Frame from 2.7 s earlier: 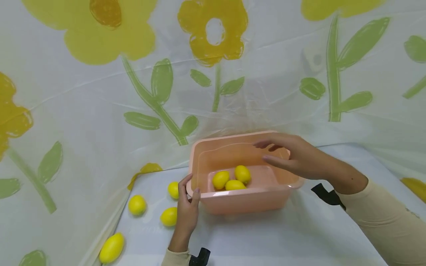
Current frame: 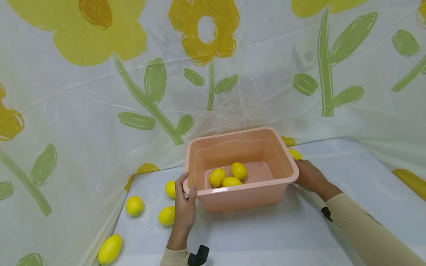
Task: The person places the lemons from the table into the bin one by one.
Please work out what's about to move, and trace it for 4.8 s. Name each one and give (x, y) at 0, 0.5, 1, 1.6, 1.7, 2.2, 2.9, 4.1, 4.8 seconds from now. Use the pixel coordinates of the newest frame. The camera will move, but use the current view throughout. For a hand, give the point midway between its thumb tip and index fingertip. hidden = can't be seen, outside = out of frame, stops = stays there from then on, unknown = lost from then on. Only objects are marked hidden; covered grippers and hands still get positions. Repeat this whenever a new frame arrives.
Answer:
yellow lemon: hidden (301, 178) (309, 181) (319, 172) (318, 170) (298, 158) (254, 143) (222, 155) (223, 165)

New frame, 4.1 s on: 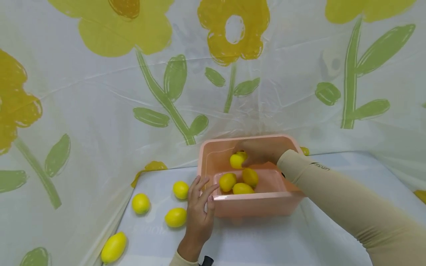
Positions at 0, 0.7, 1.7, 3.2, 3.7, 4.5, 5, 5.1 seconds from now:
yellow lemon: (238, 160) (238, 170) (242, 179) (255, 182) stops
right hand: (238, 165) (237, 172) (244, 178) (285, 156) (321, 161) (305, 171) (300, 172) (300, 172)

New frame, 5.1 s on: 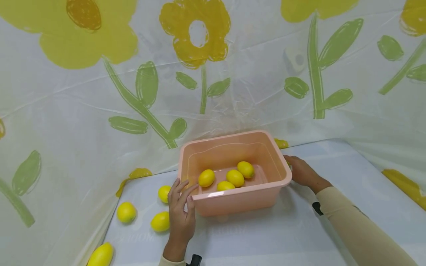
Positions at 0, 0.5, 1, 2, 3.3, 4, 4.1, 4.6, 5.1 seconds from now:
yellow lemon: hidden (285, 158) (288, 163) (300, 172) (299, 161) (270, 145) (265, 143) (241, 138) (225, 148)
right hand: (278, 165) (278, 162) (282, 165) (299, 173) (298, 163) (271, 147) (265, 145) (241, 141) (225, 151)

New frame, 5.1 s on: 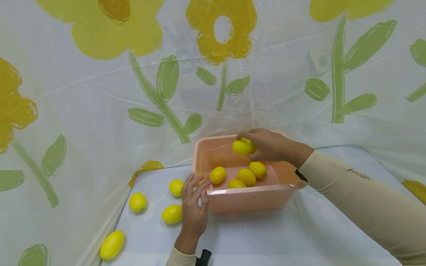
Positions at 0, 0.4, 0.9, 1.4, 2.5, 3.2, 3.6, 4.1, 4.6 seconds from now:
yellow lemon: (244, 146) (235, 156) (233, 164) (235, 172) (237, 180) stops
right hand: (242, 150) (234, 160) (234, 168) (234, 174) (240, 178) (253, 153) (279, 147) (280, 149) (287, 150)

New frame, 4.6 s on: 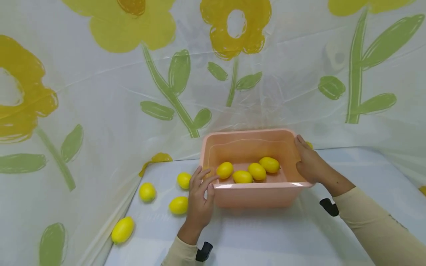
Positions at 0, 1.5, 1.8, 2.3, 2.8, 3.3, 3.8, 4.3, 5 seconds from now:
yellow lemon: (122, 230) (129, 227) (131, 226) (147, 203) (182, 160) (219, 130) (259, 126) (269, 153) (261, 170)
left hand: (214, 182) (125, 228) (126, 230) (145, 202) (181, 159) (220, 131) (259, 127) (269, 156) (261, 172)

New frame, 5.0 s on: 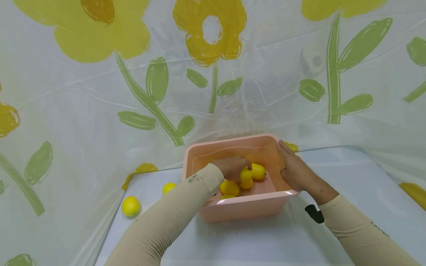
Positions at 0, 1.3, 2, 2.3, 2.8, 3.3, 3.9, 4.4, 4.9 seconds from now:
yellow lemon: (163, 226) (163, 226) (163, 226) (163, 226) (163, 226) (163, 225) (163, 225) (157, 219) (152, 210)
left hand: (246, 178) (243, 156) (181, 169) (170, 188) (165, 213) (166, 219) (166, 221) (161, 213) (158, 200)

